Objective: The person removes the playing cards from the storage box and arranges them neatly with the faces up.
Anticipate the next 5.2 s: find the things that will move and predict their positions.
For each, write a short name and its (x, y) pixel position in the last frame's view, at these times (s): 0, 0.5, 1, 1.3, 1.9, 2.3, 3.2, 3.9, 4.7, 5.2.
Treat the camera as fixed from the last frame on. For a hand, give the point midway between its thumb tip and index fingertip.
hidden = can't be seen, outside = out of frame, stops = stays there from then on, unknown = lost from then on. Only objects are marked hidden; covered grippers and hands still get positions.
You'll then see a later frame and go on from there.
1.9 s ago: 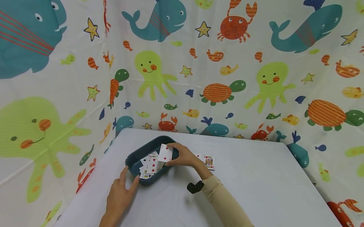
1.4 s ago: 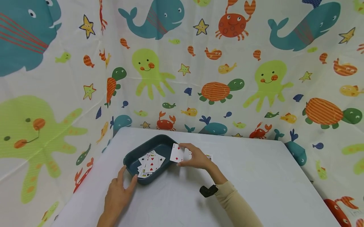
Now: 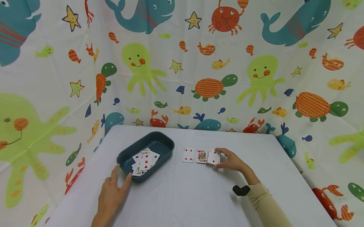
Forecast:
right hand: (212, 158) (213, 158) (213, 157) (208, 152) (185, 142) (172, 142) (147, 153) (137, 159) (138, 163) (138, 163)

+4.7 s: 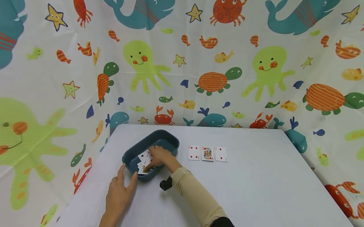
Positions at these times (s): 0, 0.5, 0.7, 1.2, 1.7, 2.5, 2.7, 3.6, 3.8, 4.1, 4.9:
hearts number playing card: (149, 160) (148, 159) (148, 159) (149, 159) (149, 159) (148, 153) (152, 151) (174, 147) (180, 146) (192, 147) (228, 153)
right hand: (142, 161) (143, 160) (144, 159) (144, 161) (143, 161) (142, 154) (145, 152) (167, 147) (173, 146) (184, 146) (220, 151)

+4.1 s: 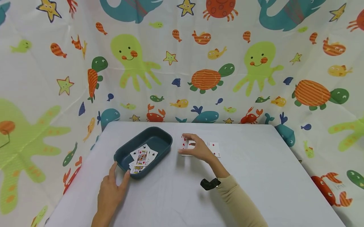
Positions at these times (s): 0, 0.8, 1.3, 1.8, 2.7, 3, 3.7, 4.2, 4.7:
hearts number playing card: (184, 144) (220, 149) (229, 152) (229, 153) (232, 155) stops
right hand: (177, 143) (212, 147) (223, 151) (223, 153) (214, 150) (203, 148) (173, 149) (158, 152) (145, 156)

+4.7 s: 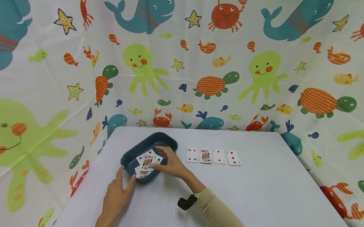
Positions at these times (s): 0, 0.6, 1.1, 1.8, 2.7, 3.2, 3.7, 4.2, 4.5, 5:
diamonds face playing card: (148, 163) (148, 163) (148, 163) (146, 162) (146, 162) (145, 161) (150, 161) (164, 164) (174, 168) (187, 175)
left hand: (124, 173) (124, 173) (124, 173) (124, 172) (124, 175) (123, 178) stops
right hand: (150, 157) (140, 160) (137, 159) (138, 162) (138, 165) (137, 163) (141, 162) (156, 165) (166, 169) (180, 176)

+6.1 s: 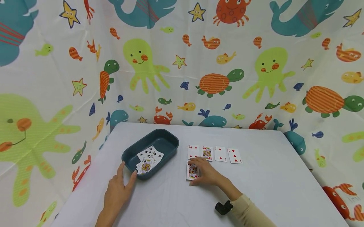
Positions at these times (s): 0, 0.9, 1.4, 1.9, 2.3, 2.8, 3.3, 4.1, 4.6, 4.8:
right hand: (185, 175) (180, 170) (167, 163) (152, 159) (139, 162) (134, 161) (134, 165) stops

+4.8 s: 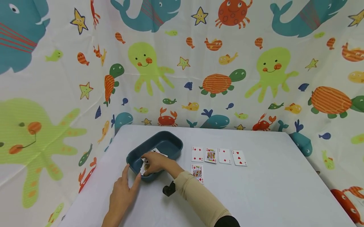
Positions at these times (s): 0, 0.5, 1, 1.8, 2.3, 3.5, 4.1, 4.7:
black-suit face playing card: (146, 165) (149, 160) (153, 158) (174, 168) (199, 173) (212, 176) (212, 179) (212, 179)
right hand: (138, 167) (141, 161) (144, 159) (168, 167) (193, 172) (204, 178) (184, 166) (165, 159)

